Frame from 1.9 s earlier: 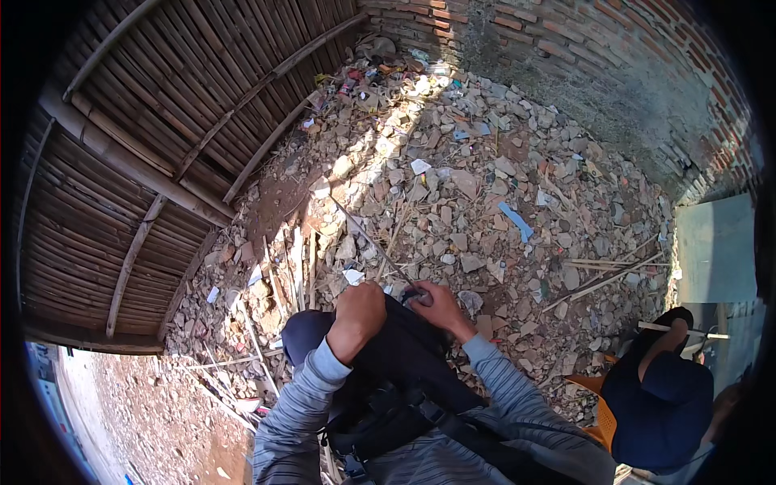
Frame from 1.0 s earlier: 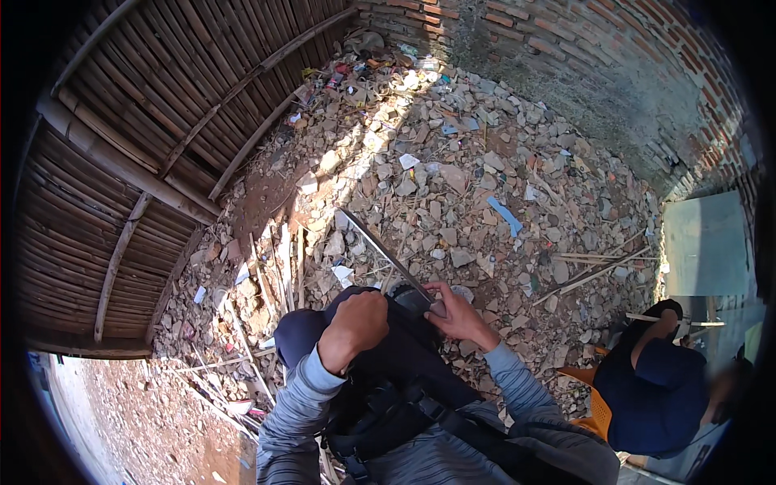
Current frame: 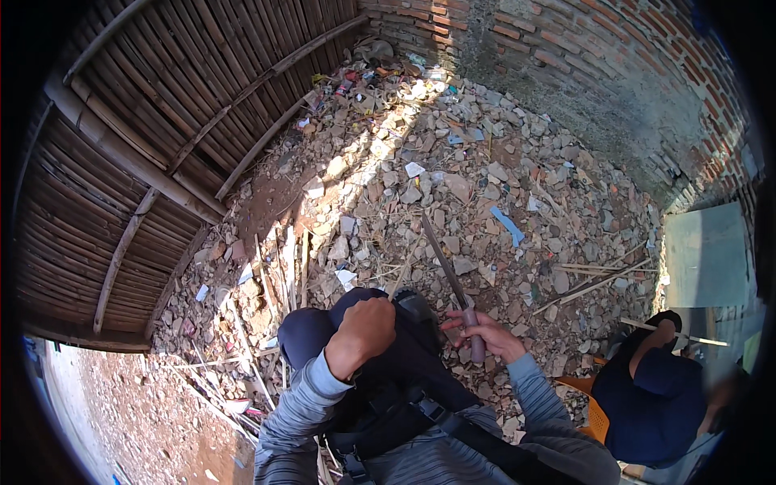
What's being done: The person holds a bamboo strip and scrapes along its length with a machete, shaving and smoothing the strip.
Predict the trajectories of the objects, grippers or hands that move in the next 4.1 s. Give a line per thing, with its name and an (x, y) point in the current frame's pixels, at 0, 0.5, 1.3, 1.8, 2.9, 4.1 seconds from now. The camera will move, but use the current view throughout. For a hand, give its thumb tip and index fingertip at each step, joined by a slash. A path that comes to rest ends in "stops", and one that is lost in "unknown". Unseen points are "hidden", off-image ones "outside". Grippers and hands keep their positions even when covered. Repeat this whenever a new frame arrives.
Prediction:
machete with wooden handle: (451, 278) (406, 261) (370, 254) (379, 251) (386, 243) (397, 250)
right hand: (464, 332)/(451, 315) (427, 316)/(427, 312) (411, 307)/(425, 309) (412, 304)/(424, 305) (412, 299)/(423, 303) (421, 298)/(431, 300)

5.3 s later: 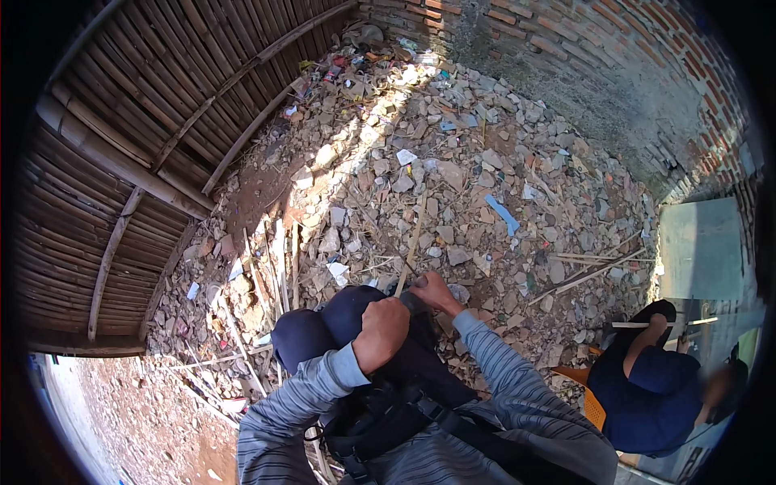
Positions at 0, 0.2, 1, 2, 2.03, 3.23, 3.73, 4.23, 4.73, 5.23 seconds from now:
machete with wooden handle: (380, 235) (363, 242) (358, 237) (356, 237) (363, 234) (380, 226) (383, 217) (426, 187) (450, 171) (435, 179)
thin bamboo strip: (411, 251) (409, 246) (398, 261) (395, 268) (397, 268) (402, 265) (424, 256) (456, 226) (468, 225) (476, 225)
left hand: (397, 314)/(392, 314) (392, 314)/(388, 311) (387, 311)/(382, 307) (389, 312)/(384, 306) (389, 312)/(384, 306) (389, 312)/(384, 307) (366, 339)/(361, 328) (368, 361)/(374, 350) (389, 357)/(389, 353) (385, 341)/(377, 348)
right hand: (410, 288)/(423, 288) (400, 301)/(412, 301) (391, 293)/(404, 294) (398, 294)/(409, 293) (398, 290)/(409, 289) (408, 279)/(418, 278) (422, 276)/(434, 275) (415, 285)/(417, 289) (428, 283)/(431, 288) (433, 281)/(433, 283)

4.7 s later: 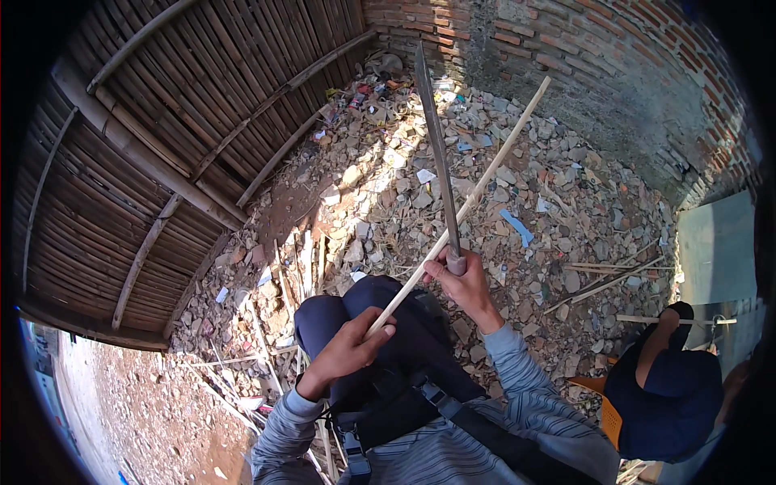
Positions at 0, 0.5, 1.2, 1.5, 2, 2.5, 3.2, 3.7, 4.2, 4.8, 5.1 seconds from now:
machete with wooden handle: (443, 170) (432, 179) (354, 253) (348, 247) (334, 258) (332, 259) (359, 227) (455, 137) (387, 209) (482, 137) (495, 171)
thin bamboo strip: (461, 215) (469, 215) (452, 217) (445, 202) (429, 194) (427, 190) (431, 191) (445, 212) (447, 202) (414, 244) (406, 242)
left hand: (392, 331)/(394, 330) (389, 316)/(383, 324) (394, 298)/(388, 307) (394, 293)/(388, 299) (384, 296)/(383, 287) (384, 293)/(381, 289) (385, 296)/(378, 303) (390, 302)/(382, 307) (379, 310)/(370, 320) (311, 366)/(302, 375) (320, 358)/(312, 366)
right hand: (427, 265)/(432, 271) (433, 265)/(434, 268) (411, 294)/(419, 290) (405, 289)/(413, 286) (398, 290)/(403, 288) (399, 288)/(405, 283) (416, 269)/(420, 265) (476, 200)/(482, 200) (431, 262)/(439, 251) (491, 200)/(500, 209) (475, 218)/(468, 223)

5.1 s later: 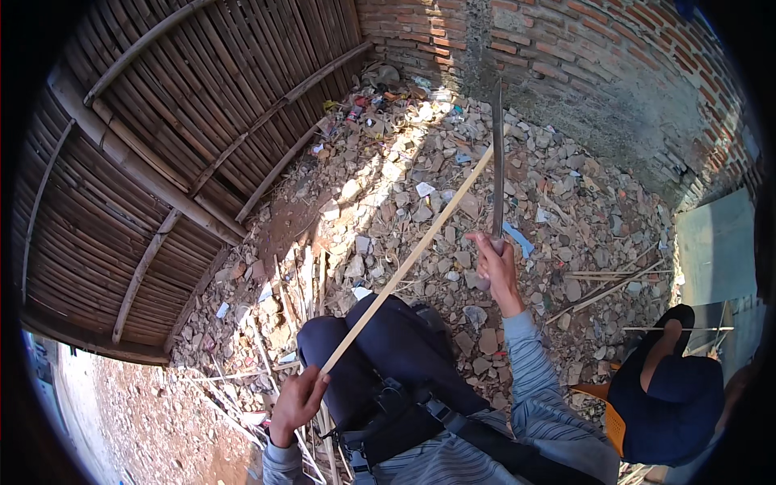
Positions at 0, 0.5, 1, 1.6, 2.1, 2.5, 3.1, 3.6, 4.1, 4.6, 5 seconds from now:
machete with wooden handle: (498, 188) (522, 187) (516, 185) (372, 260) (375, 258) (413, 234) (411, 233) (402, 237) (408, 234) (426, 226) (520, 196)
thin bamboo strip: (410, 261) (453, 272) (465, 249) (435, 276) (433, 271) (421, 282) (425, 280) (427, 278) (429, 280) (428, 287) (417, 300)
left hand: (326, 377)/(318, 385) (359, 366)/(343, 353) (398, 332)/(389, 333) (408, 315)/(399, 319) (405, 316)/(396, 321) (402, 318)/(392, 323) (401, 319)/(393, 325) (402, 318)/(393, 324) (402, 318)/(394, 324) (400, 323)/(391, 329) (378, 340)/(369, 344)
right hand: (479, 235)/(471, 240) (483, 233)/(474, 239) (482, 234)/(473, 232) (425, 307)/(434, 303) (428, 304)/(434, 303) (451, 283)/(456, 281) (453, 280)/(458, 279) (455, 279)/(462, 277) (456, 277)/(460, 271) (475, 265)/(479, 262) (523, 241)/(528, 247)

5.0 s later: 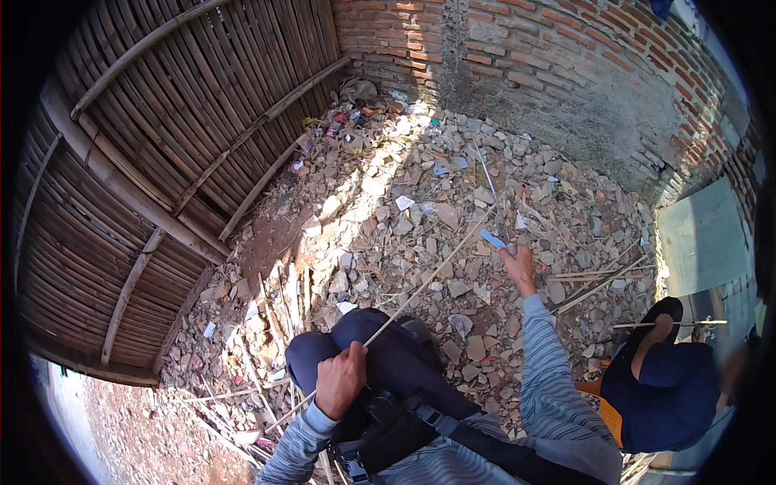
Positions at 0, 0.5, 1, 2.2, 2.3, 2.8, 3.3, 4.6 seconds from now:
machete with wooden handle: (496, 204) (472, 219) (472, 210) (360, 263) (371, 255) (389, 239) (399, 228) (361, 264)
thin bamboo strip: (400, 310) (401, 315) (402, 319) (419, 255) (418, 256) (418, 257) (414, 261) (421, 264)
left hand: (365, 352)/(357, 356) (367, 360)/(367, 366) (377, 364)/(364, 354) (397, 304)/(391, 306) (398, 303)/(391, 306) (400, 305)/(392, 307) (397, 311)/(388, 311) (393, 318)/(389, 313)
right hand: (502, 247)/(507, 252) (451, 263)/(446, 263) (441, 259)/(443, 263) (414, 305)/(419, 302) (418, 301)/(423, 299) (434, 284)/(439, 284) (442, 273)/(448, 271) (404, 306)/(425, 308)

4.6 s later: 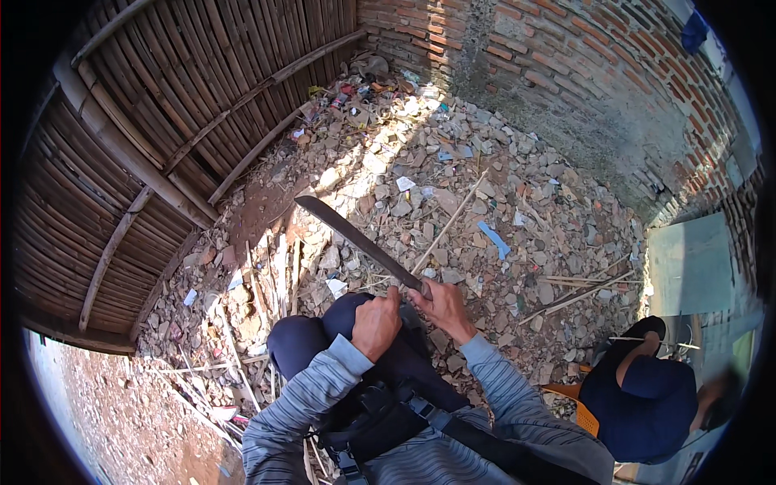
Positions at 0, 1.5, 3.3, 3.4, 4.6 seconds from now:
machete with wooden handle: (366, 244) (373, 245) (442, 200) (435, 208) (468, 200)
thin bamboo strip: (429, 251) (442, 259) (425, 272) stops
left hand: (395, 305)/(391, 299) (398, 311)/(396, 306) (390, 311)/(388, 309) (389, 312)/(387, 310) (373, 327)/(373, 325)
right hand: (408, 293)/(426, 296) (417, 295)/(436, 302) (464, 253)/(476, 263) (459, 257)/(472, 266) (490, 242)/(496, 254)

